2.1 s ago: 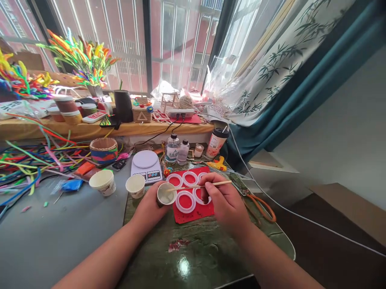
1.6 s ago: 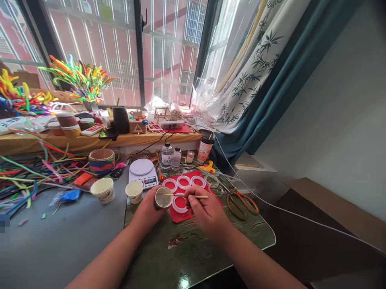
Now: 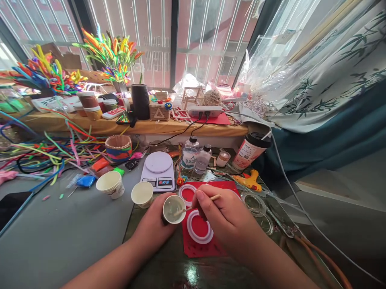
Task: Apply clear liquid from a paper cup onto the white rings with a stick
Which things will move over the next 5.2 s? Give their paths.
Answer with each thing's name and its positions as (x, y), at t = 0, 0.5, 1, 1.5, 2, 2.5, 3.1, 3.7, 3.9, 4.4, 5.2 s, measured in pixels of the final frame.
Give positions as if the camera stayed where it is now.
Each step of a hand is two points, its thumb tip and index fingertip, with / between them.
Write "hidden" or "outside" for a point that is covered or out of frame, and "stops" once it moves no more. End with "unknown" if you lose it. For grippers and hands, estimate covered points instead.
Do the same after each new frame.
thin wooden stick: (196, 206) (200, 204) (199, 195) (202, 202) (202, 204) (201, 195) (201, 195) (201, 198) (202, 197) (200, 202) (198, 206)
right hand: (196, 187)/(203, 212) (199, 186)/(202, 210) (200, 184)/(205, 206) (202, 191)/(206, 216) (200, 191)/(204, 215) (200, 186)/(200, 207) (200, 185)/(200, 207) (203, 181)/(202, 203) (202, 183)/(200, 203) (203, 185)/(202, 208) (198, 186)/(201, 210)

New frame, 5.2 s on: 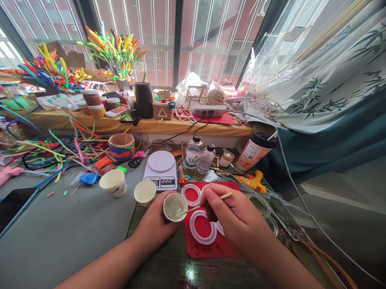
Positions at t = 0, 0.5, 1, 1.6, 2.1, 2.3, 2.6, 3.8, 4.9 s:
thin wooden stick: (203, 206) (203, 202) (206, 197) (207, 206) (207, 208) (211, 197) (205, 207) (205, 194) (203, 196)

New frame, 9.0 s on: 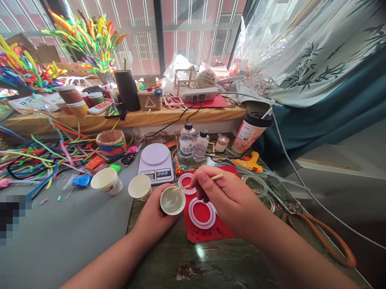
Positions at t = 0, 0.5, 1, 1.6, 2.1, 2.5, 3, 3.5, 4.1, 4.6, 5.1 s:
thin wooden stick: (198, 184) (199, 187) (196, 190) (199, 186) (196, 184) (197, 183) (199, 182) (197, 185) (207, 178) (201, 184) (196, 186)
right hand: (195, 172)/(198, 196) (194, 172)/(198, 195) (192, 175)/(196, 199) (196, 171)/(197, 193) (195, 170)/(196, 193) (196, 169)/(197, 191) (195, 171)/(197, 193) (197, 169)/(196, 190) (206, 162)/(206, 183) (198, 170)/(199, 193) (194, 173)/(198, 196)

